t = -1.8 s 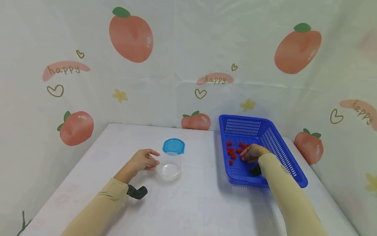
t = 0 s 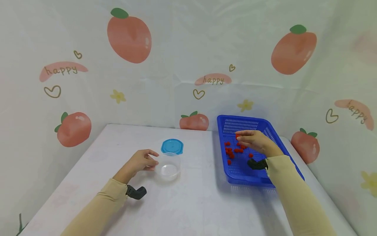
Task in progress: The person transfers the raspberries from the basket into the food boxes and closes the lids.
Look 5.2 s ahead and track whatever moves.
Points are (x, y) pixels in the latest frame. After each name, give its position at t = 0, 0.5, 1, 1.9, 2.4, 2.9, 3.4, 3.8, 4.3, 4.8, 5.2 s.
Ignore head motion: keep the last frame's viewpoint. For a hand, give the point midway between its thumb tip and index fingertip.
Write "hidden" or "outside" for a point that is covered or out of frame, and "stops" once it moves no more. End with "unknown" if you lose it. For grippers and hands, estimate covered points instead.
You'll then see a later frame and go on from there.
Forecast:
red raspberry: (238, 136) (231, 134) (218, 136) (187, 160) (182, 161) (180, 162) (180, 162) (180, 162) (173, 166) stops
right hand: (236, 136) (229, 135) (215, 137) (183, 162) (179, 163) stops

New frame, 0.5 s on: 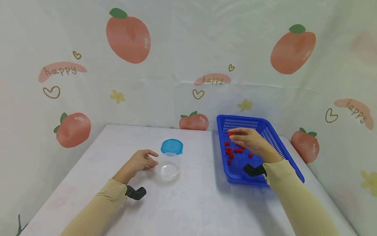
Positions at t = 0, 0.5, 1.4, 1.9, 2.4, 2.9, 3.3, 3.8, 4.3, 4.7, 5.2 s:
red raspberry: (231, 134) (217, 136) (187, 160) (182, 161) (180, 162) (179, 162) (179, 162) (173, 166) stops
right hand: (229, 135) (214, 137) (183, 162) (179, 163) (177, 164) (176, 164) (175, 164) (175, 164) (175, 164) (176, 163) (181, 158)

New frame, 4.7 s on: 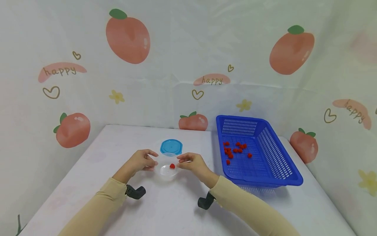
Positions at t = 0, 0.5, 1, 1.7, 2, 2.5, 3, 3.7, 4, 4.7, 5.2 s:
right hand: (176, 163) (180, 158) (201, 149) (235, 129) (236, 130) (233, 136) (232, 148) (231, 156) (230, 159) (230, 156) (231, 149)

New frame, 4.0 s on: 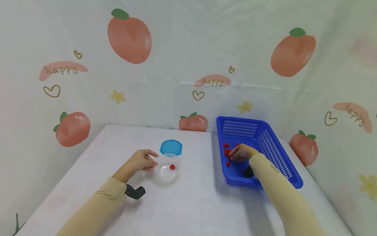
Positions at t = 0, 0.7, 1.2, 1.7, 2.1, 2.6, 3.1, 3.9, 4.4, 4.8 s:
red raspberry: (230, 157) (230, 155) (231, 150) (236, 139) (235, 134) (232, 133) (221, 135) (196, 150) (182, 163) (179, 165)
right hand: (230, 160) (230, 158) (231, 150) (235, 140) (236, 134) (233, 132) (221, 136) (194, 151) (179, 165) (176, 167)

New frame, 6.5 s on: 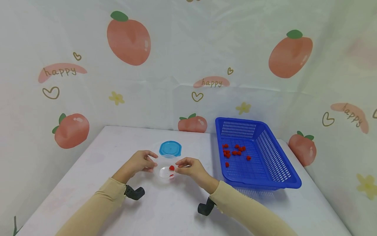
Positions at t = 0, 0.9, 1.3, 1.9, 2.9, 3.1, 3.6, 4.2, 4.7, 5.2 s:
red raspberry: (227, 165) (227, 165) (227, 165) (227, 165) (227, 165) (227, 165) (227, 165) (227, 165) (227, 163) (227, 154)
right hand: (173, 169) (174, 168) (176, 170) (197, 150) (227, 143) (226, 149) (225, 160) (225, 166) (226, 167) (227, 157)

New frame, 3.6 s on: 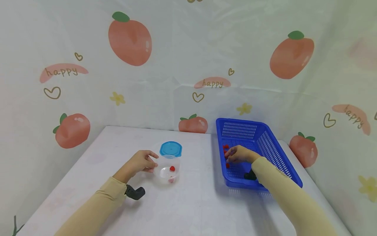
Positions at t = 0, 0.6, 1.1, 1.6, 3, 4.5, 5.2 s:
red raspberry: (227, 166) (227, 166) (228, 164) (228, 155) (239, 127) (189, 155) (183, 162)
right hand: (226, 161) (226, 167) (226, 168) (228, 157) (239, 127) (187, 156) (179, 164)

